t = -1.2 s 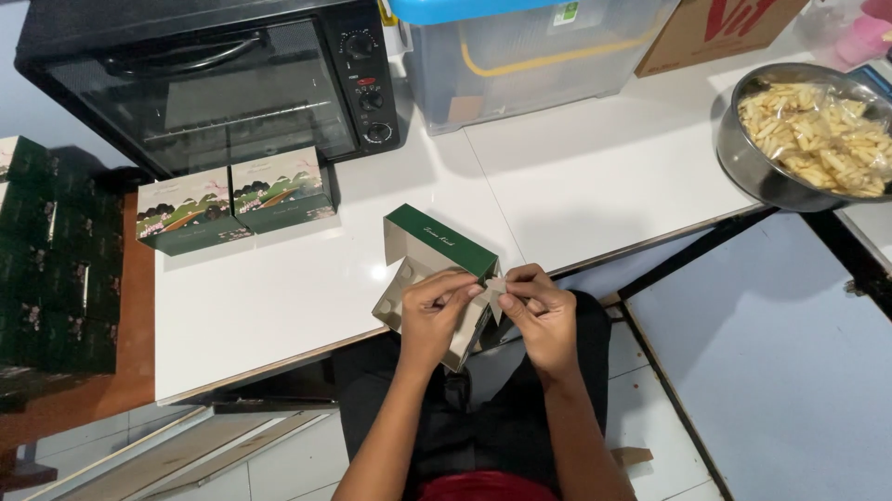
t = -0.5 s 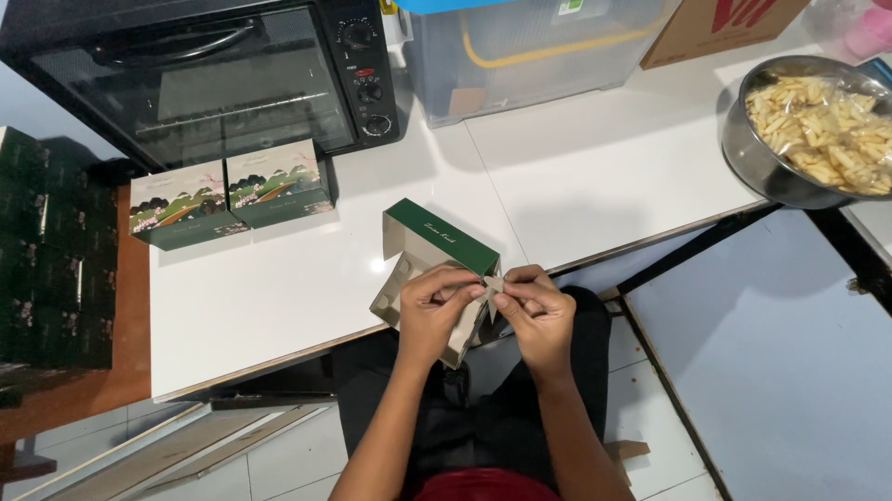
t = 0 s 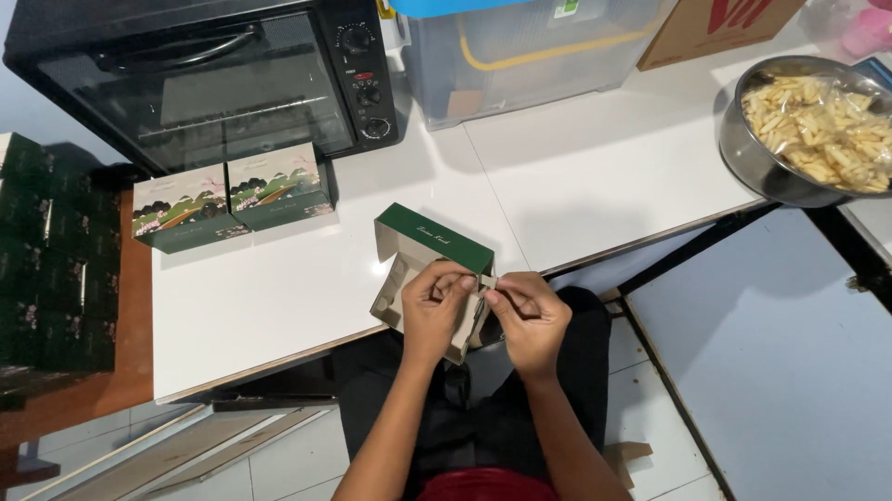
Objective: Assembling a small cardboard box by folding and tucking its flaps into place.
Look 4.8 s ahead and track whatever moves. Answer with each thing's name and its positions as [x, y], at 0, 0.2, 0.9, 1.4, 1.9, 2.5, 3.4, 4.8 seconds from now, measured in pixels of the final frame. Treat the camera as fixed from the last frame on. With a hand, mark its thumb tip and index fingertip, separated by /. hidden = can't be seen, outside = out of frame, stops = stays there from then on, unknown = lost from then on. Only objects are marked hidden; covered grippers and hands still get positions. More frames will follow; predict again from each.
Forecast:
small green illustrated cardboard box: [433, 278] [438, 275] [449, 279] [452, 256] [448, 251] [447, 242] [380, 170] [354, 169]
left hand: [472, 273]/[475, 266] [477, 275]/[473, 261] [452, 280]/[456, 260] [390, 269]/[392, 235] [419, 299]/[415, 251] [429, 264]/[407, 224] [393, 280]/[394, 268] [391, 280]/[395, 269]
right hand: [488, 291]/[501, 285] [479, 289]/[488, 278] [510, 252]/[533, 224] [502, 245]/[519, 205] [488, 282]/[491, 230] [490, 254]/[501, 211] [390, 179]/[396, 154] [364, 175]/[364, 150]

